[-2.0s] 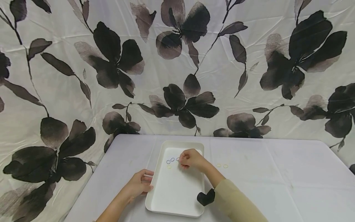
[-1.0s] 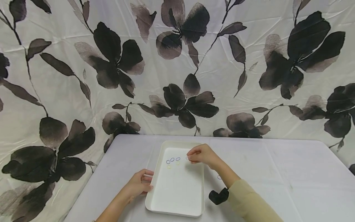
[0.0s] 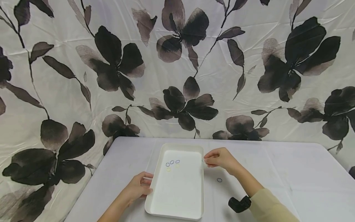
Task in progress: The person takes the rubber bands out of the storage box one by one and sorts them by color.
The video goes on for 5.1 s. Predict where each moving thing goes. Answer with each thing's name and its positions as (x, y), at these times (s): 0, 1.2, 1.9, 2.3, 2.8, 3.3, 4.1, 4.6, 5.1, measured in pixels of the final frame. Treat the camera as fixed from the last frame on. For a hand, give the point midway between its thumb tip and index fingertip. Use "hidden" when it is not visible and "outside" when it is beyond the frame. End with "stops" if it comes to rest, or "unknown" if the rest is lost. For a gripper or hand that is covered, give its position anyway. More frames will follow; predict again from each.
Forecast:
blue rubber band: (204, 161) (225, 177) (226, 180) stops
right hand: (199, 158) (219, 174) (219, 178) (221, 176) (220, 169) (210, 162) (193, 159) (183, 161) (174, 163)

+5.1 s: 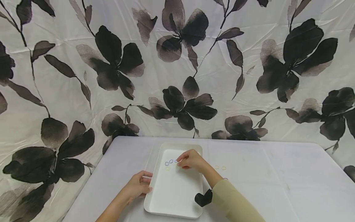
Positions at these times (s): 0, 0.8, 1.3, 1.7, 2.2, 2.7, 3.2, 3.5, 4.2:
yellow rubber band: (168, 169) (168, 169) (168, 169) (168, 171) (170, 171) (172, 169) (175, 168) (178, 166) (189, 163)
right hand: (173, 163) (164, 167) (164, 169) (166, 171) (166, 167) (166, 164) (170, 163) (173, 162) (184, 159)

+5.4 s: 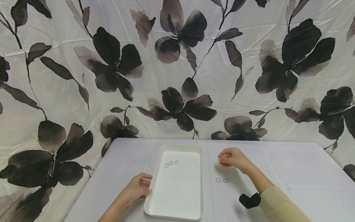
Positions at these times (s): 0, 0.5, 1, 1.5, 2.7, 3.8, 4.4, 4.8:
yellow rubber band: (219, 163) (226, 165) (230, 167) stops
right hand: (213, 158) (221, 162) (224, 166) (224, 167) (216, 155) (183, 159) (175, 164) (172, 165)

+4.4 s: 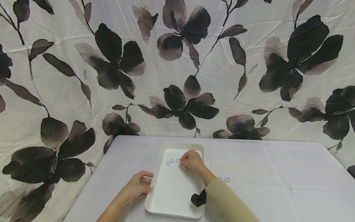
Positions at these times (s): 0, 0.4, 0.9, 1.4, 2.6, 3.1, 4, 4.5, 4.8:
yellow rubber band: (177, 165) (177, 166) (177, 167) (178, 166) (189, 159) (197, 157) (215, 154) (225, 155) (230, 156)
right hand: (176, 162) (173, 164) (173, 165) (175, 164) (184, 155) (191, 153) (210, 151) (219, 152) (224, 153)

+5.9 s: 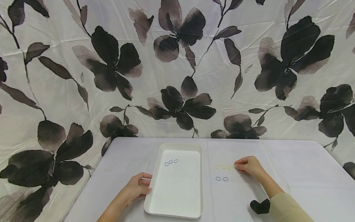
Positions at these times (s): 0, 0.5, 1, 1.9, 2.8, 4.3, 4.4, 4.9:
right hand: (229, 165) (229, 165) (230, 166) (224, 158) (202, 153) (175, 160) stops

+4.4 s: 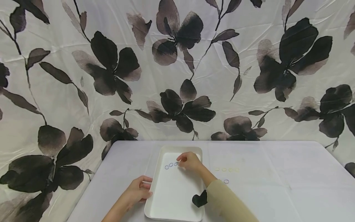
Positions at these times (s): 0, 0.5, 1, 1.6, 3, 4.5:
blue rubber band: (176, 164) (176, 164) (177, 166) (179, 163) (190, 159) (217, 166)
right hand: (174, 162) (172, 164) (173, 165) (175, 161) (184, 156) (211, 164)

